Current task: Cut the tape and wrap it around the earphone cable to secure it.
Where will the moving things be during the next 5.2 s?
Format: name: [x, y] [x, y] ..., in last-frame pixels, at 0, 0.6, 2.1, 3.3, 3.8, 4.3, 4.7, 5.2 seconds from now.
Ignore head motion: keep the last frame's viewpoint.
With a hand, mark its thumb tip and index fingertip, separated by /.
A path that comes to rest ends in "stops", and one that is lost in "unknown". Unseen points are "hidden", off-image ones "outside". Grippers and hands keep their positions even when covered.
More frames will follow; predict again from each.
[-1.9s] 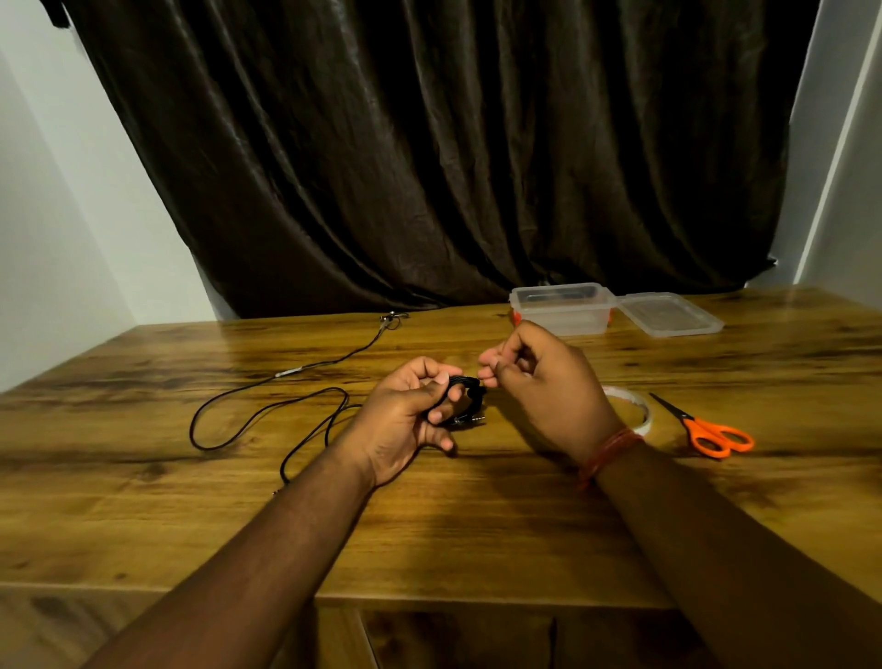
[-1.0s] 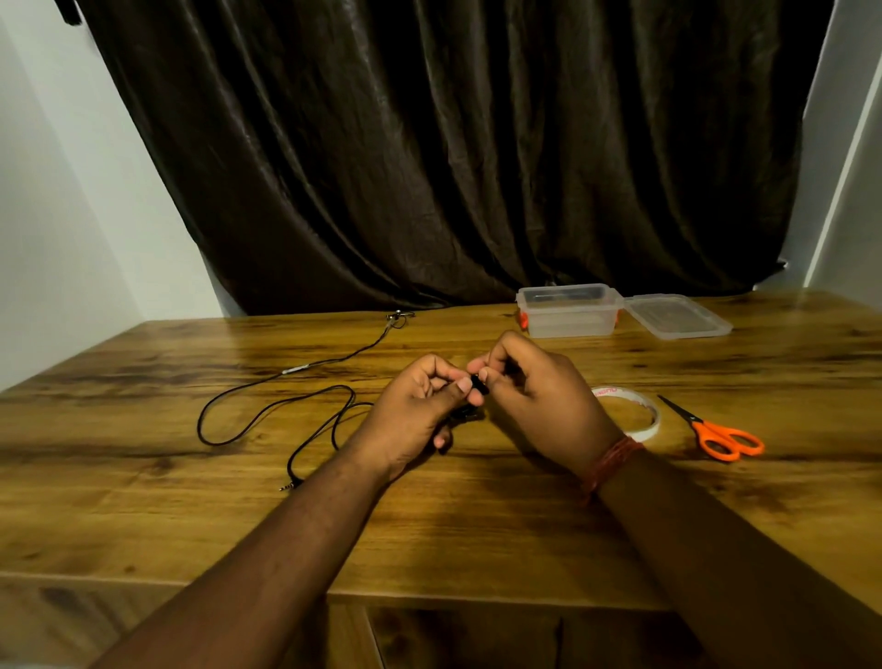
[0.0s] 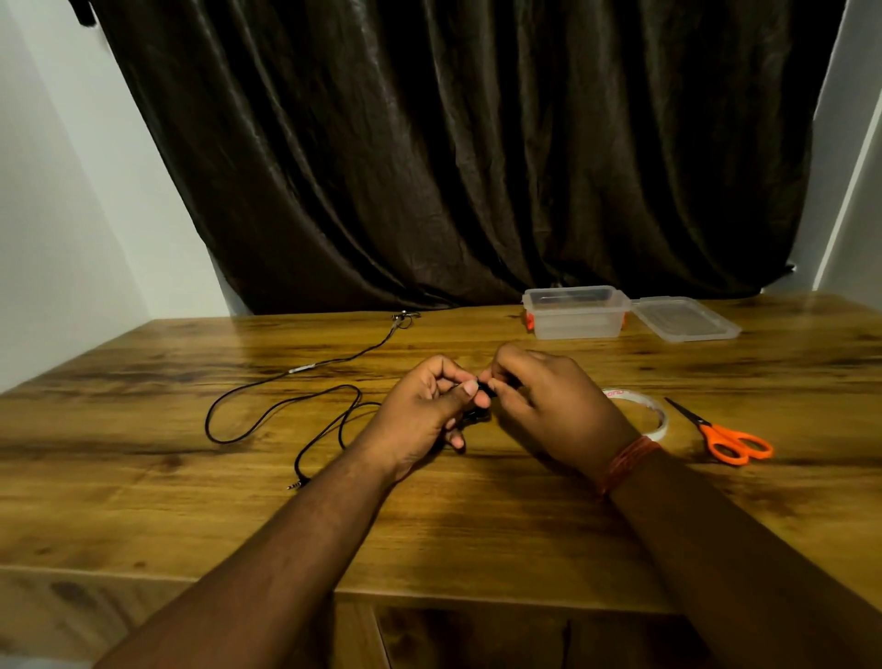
left hand: [476, 385]/[472, 383] [469, 376]/[464, 372] [475, 380]/[492, 386] [475, 380]/[473, 383] [487, 398]/[488, 396] [489, 395]/[489, 391] [482, 386]/[489, 376] [487, 392]/[487, 384]
right hand: [490, 383]/[499, 386] [482, 399]/[481, 358] [494, 387]/[482, 363] [501, 381]/[491, 332] [495, 396]/[486, 373] stops

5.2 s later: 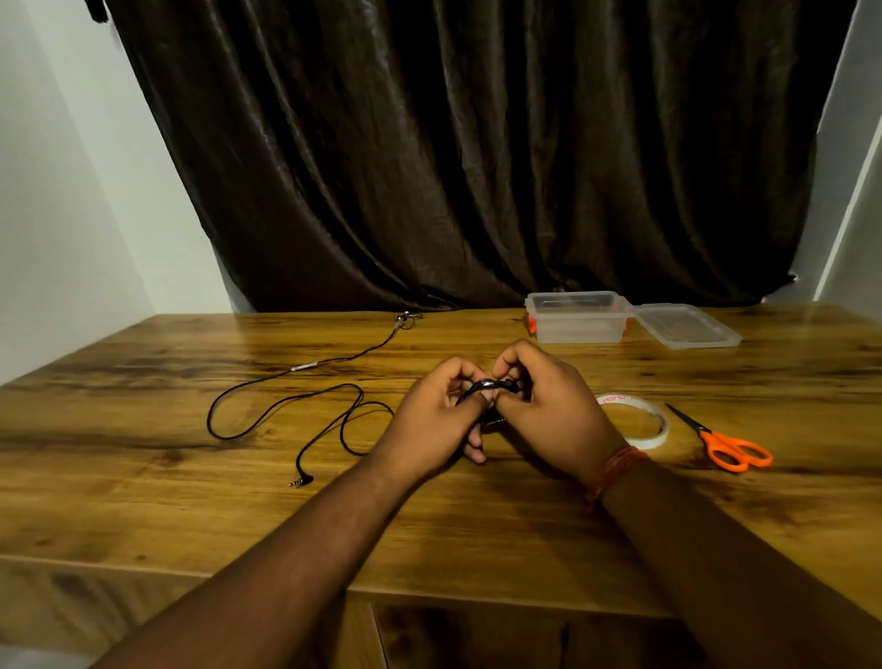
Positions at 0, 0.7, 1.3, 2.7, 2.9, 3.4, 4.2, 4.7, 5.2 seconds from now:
left hand: [489, 393]/[490, 385] [483, 400]/[484, 389] [490, 400]/[492, 389] [495, 401]/[493, 389] [494, 396]/[492, 379] [481, 387]/[487, 376] [487, 384]/[482, 360] [482, 378]/[472, 353] [478, 382]/[475, 378]
right hand: [497, 391]/[496, 378] [499, 388]/[491, 379] [492, 396]/[492, 382] [494, 395]/[498, 386] [496, 395]/[492, 381] [490, 397]/[488, 379] [493, 396]/[485, 392] [490, 379]/[489, 392] [496, 373]/[497, 379]

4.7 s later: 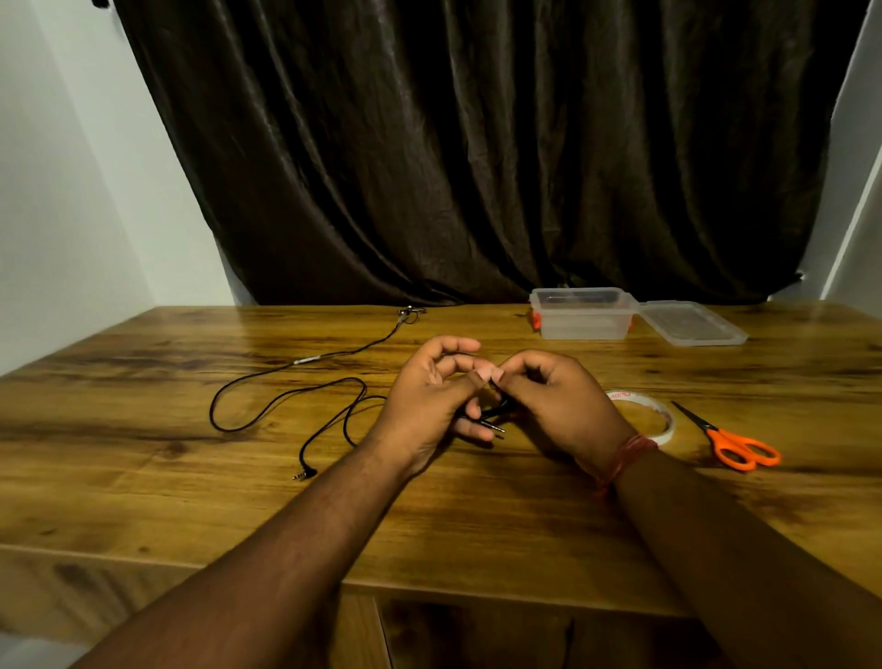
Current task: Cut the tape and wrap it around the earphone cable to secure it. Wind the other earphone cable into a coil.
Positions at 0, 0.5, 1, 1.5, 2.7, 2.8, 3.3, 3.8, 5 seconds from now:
coiled black earphone cable: [496, 407] [499, 402] [493, 411] [499, 410] [530, 431] stops
black earphones with silver remote: [300, 385] [300, 385] [300, 385] [300, 385] [300, 385] [300, 385] [302, 395] [293, 396] [292, 368]
left hand: [488, 373]/[477, 348] [483, 377]/[480, 373] [486, 381]/[479, 375] [483, 390]/[481, 384] [479, 404]/[497, 397] [468, 425]/[484, 419] [321, 450]/[299, 442] [374, 433]/[379, 458] [377, 339]/[406, 326]
right hand: [495, 375]/[495, 387] [502, 368]/[503, 374] [499, 386]/[497, 382] [515, 387]/[515, 394] [534, 379]/[517, 381] [515, 390]/[499, 392] [432, 460]/[433, 459] [416, 447]/[390, 400] [409, 389]/[410, 385]

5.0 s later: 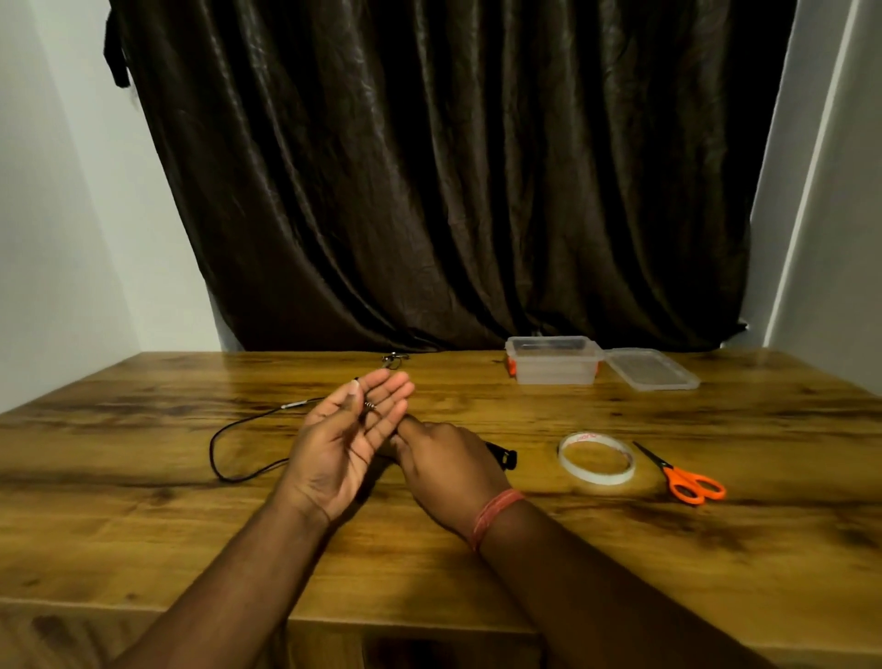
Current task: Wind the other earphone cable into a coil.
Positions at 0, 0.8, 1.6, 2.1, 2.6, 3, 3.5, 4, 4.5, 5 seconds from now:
black earphones with silver remote: [287, 414] [294, 413] [302, 421] [393, 415] [370, 407] [382, 415] [364, 412] [359, 413] [409, 435] [371, 406]
left hand: [366, 387]/[392, 375] [347, 394]/[369, 380] [414, 431]/[425, 443] [396, 424]/[398, 427] [368, 396]/[394, 376] [378, 401]/[401, 389] [353, 395]/[375, 384] [346, 397]/[366, 381] [410, 429]/[431, 438] [361, 388]/[383, 374]
right hand: [395, 433]/[395, 429] [398, 447]/[400, 448] [431, 408]/[424, 414] [442, 393]/[430, 392] [392, 455]/[390, 454] [393, 444]/[391, 449] [410, 432]/[405, 431] [417, 429]/[411, 430] [428, 407]/[420, 412] [388, 461]/[391, 463]

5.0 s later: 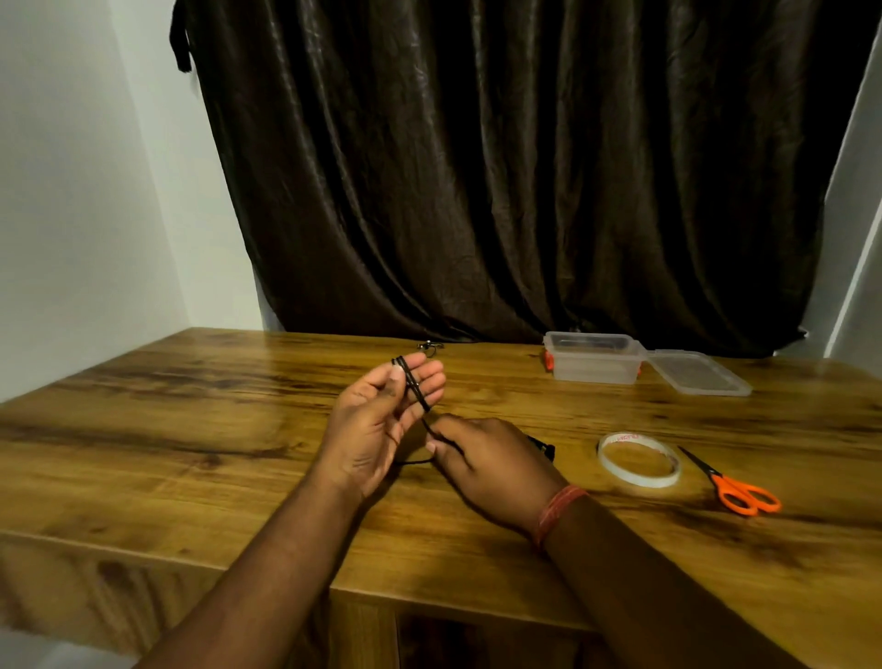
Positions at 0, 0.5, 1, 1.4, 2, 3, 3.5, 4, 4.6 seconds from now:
black earphones with silver remote: [413, 389] [447, 421] [413, 398] [402, 402] [448, 420] [451, 428] [448, 413] [427, 407] [430, 397]
left hand: [404, 371]/[426, 359] [448, 410]/[462, 429] [399, 374]/[414, 378] [382, 369]/[407, 375] [443, 400]/[446, 423] [450, 417]/[463, 443] [457, 425]/[465, 423] [429, 387]/[443, 393] [429, 386]/[451, 385]
right hand: [428, 444]/[430, 447] [459, 401]/[456, 405] [436, 432]/[426, 434] [429, 433]/[431, 440] [461, 397]/[445, 401] [460, 410]/[461, 410] [471, 385]/[465, 397] [455, 417]/[445, 410] [437, 425]/[438, 427]

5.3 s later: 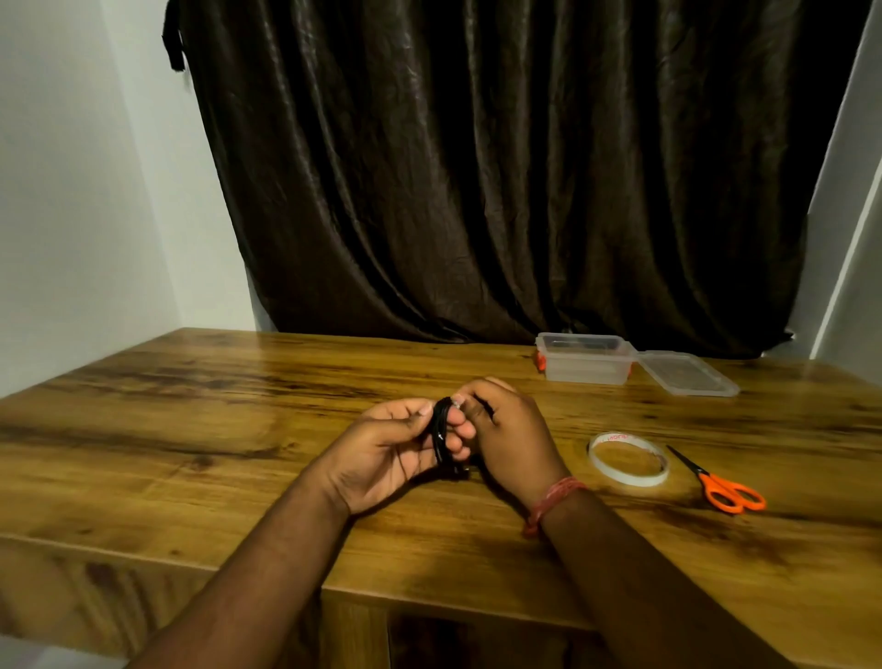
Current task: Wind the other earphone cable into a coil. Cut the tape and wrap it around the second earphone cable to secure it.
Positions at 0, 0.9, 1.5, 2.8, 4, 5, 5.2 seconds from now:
black earphones with silver remote: [441, 432] [428, 415] [443, 452] [452, 428] [458, 427] [455, 429] [451, 431]
left hand: [439, 411]/[464, 415] [428, 398]/[449, 407] [444, 431]/[464, 443] [443, 412]/[443, 395] [442, 414]/[447, 400] [432, 392]/[447, 421] [430, 393]/[449, 418]
right hand: [462, 400]/[449, 407] [434, 423]/[430, 420] [450, 413]/[443, 416] [456, 398]/[457, 402] [453, 407]/[452, 402] [453, 409]/[453, 402] [458, 408]/[453, 385]

